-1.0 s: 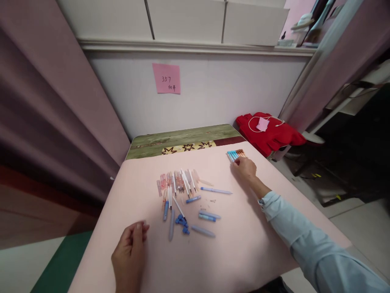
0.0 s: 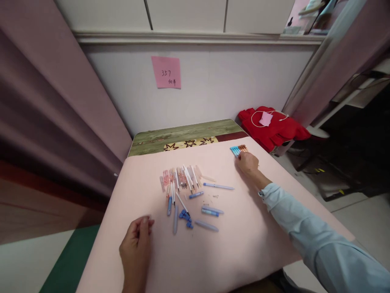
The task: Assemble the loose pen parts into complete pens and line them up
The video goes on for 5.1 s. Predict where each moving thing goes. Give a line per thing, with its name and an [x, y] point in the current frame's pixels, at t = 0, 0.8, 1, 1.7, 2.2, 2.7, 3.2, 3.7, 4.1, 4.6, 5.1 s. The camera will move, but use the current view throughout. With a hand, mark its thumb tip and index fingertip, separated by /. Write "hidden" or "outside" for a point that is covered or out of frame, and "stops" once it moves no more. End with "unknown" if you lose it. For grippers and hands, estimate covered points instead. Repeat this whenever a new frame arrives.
blue pen upper barrel: [196, 195] [196, 195] [196, 195] [196, 195] [196, 195] [196, 195] [197, 196] [198, 188] [153, 184] [157, 185] [181, 186]
left hand: [148, 219]/[149, 219] [147, 215]/[143, 213] [146, 192]/[138, 188] [159, 186]/[160, 186] [152, 187]/[156, 188] [170, 187]/[169, 187] [190, 192]/[189, 192] [197, 191]/[196, 185] [150, 185]/[155, 185] [151, 187]/[156, 185] [177, 184]/[179, 185]
right hand: [240, 158]/[240, 158] [220, 176]/[219, 178] [221, 178]/[219, 179] [218, 186]/[217, 185] [216, 187]/[215, 187] [215, 186]/[214, 186] [205, 194]/[204, 193] [206, 190]/[206, 190] [195, 193]/[194, 193] [190, 198]/[188, 197] [203, 189]/[204, 190]

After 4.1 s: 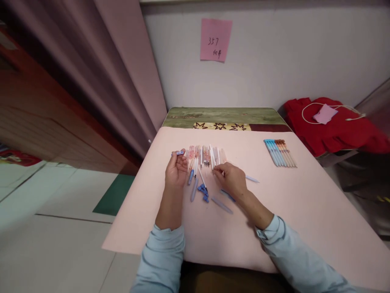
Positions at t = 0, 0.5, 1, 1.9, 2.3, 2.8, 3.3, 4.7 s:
blue pen upper barrel: [179, 152] [182, 154] [203, 161] [213, 165] [215, 166] [203, 159] [203, 159] [214, 166]
left hand: [177, 151]/[181, 153] [177, 154]/[182, 153] [200, 158]/[203, 159] [214, 162]/[216, 165] [217, 162]/[218, 167] [199, 158]/[202, 159] [199, 158]/[202, 160] [212, 161]/[214, 165]
right hand: [216, 171]/[214, 171] [209, 174]/[208, 173] [225, 170]/[226, 171] [229, 171]/[230, 171] [226, 171]/[226, 172] [244, 171]/[245, 174] [232, 184]/[231, 185] [230, 174]/[230, 176]

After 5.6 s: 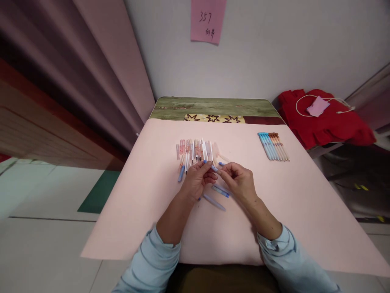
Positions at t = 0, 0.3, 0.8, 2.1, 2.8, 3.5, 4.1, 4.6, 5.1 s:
blue pen upper barrel: [209, 165] [201, 159] [202, 160] [202, 160] [194, 157] [196, 159] [188, 154] [179, 152] [171, 152]
periwinkle pen with blue end: [232, 168] [232, 168] [232, 168] [232, 168] [233, 168] [221, 169] [234, 170] [236, 175] [236, 175]
left hand: [214, 162]/[213, 166] [198, 157]/[202, 159] [199, 158]/[201, 157] [201, 156]/[201, 160] [190, 152]/[194, 156] [193, 155]/[195, 158] [187, 155]/[187, 154] [177, 150]/[181, 149] [169, 150]/[174, 150]
right hand: [218, 171]/[223, 176] [229, 165]/[231, 172] [227, 181]/[229, 185] [237, 162]/[237, 165] [239, 170]/[238, 170] [226, 174]/[223, 171] [240, 173]/[238, 172] unknown

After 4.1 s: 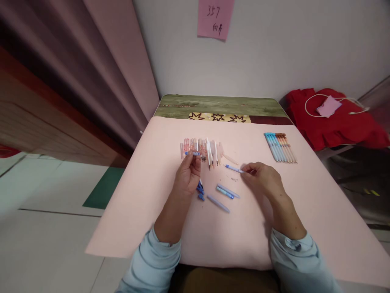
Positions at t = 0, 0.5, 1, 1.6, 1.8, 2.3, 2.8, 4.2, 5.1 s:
blue pen upper barrel: [193, 153] [183, 151] [176, 150] [183, 151] [191, 154] [204, 158] [203, 158] [199, 157] [204, 158]
white ink refill: hidden [197, 177] [197, 177] [196, 175] [204, 166] [209, 162] [212, 166] [212, 167] [214, 170]
left hand: [191, 154]/[192, 153] [182, 149]/[186, 148] [174, 149]/[179, 149] [183, 150]/[185, 150] [190, 151]/[193, 152] [204, 156]/[206, 155] [201, 155]/[201, 154] [200, 156]/[200, 155] [203, 156]/[205, 156]

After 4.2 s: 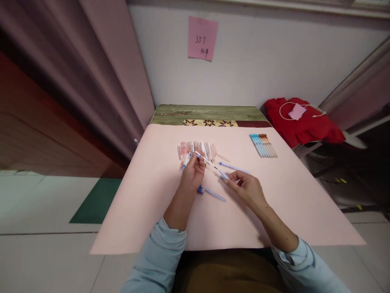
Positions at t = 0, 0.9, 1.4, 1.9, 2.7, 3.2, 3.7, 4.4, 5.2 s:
blue pen upper barrel: [195, 155] [200, 156] [203, 157] [202, 156] [201, 157] [203, 156] [200, 155] [204, 155] [200, 154]
pale blue pen lower barrel: [227, 178] [225, 178] [227, 169] [228, 171] [221, 162] [221, 165] [220, 163] [215, 167] [217, 166]
white ink refill: [207, 161] [209, 162] [217, 159] [213, 161] hidden hidden hidden hidden hidden
left hand: [196, 154]/[196, 153] [199, 154]/[200, 154] [205, 156]/[207, 158] [207, 154]/[207, 157] [206, 154]/[205, 156] [211, 157]/[208, 157] [207, 156]/[203, 155] [212, 158]/[208, 157] [207, 156]/[204, 157]
right hand: [226, 180]/[229, 182] [222, 179]/[225, 182] [225, 171]/[224, 172] [225, 171]/[225, 170] [220, 163]/[220, 160] [221, 163]/[221, 167] [221, 166]/[222, 167] [217, 168]/[219, 170] [221, 168]/[221, 166]

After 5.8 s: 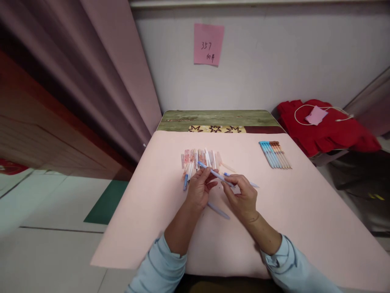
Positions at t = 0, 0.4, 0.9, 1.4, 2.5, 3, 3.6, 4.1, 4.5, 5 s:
blue pen upper barrel: [205, 167] [205, 167] [202, 166] [203, 165] [207, 166] [208, 166] [201, 167] [189, 163] [201, 171] [211, 175]
pale blue pen lower barrel: [223, 179] [224, 179] [222, 178] [222, 179] [220, 180] [219, 180] [214, 181] [198, 182] [205, 193] [216, 197]
left hand: [211, 167]/[211, 170] [213, 168]/[212, 169] [210, 167]/[209, 169] [211, 167]/[211, 170] [214, 170]/[215, 173] [216, 170]/[215, 175] [201, 165]/[200, 163] [188, 159]/[190, 158] [202, 163]/[201, 162] [213, 169]/[208, 166]
right hand: [225, 182]/[225, 182] [226, 181]/[226, 180] [222, 182]/[225, 177] [222, 183]/[225, 177] [223, 181]/[220, 189] [219, 184]/[219, 187] [221, 183]/[219, 184] [245, 169]/[244, 170] [235, 185]/[238, 189] [234, 184]/[235, 189]

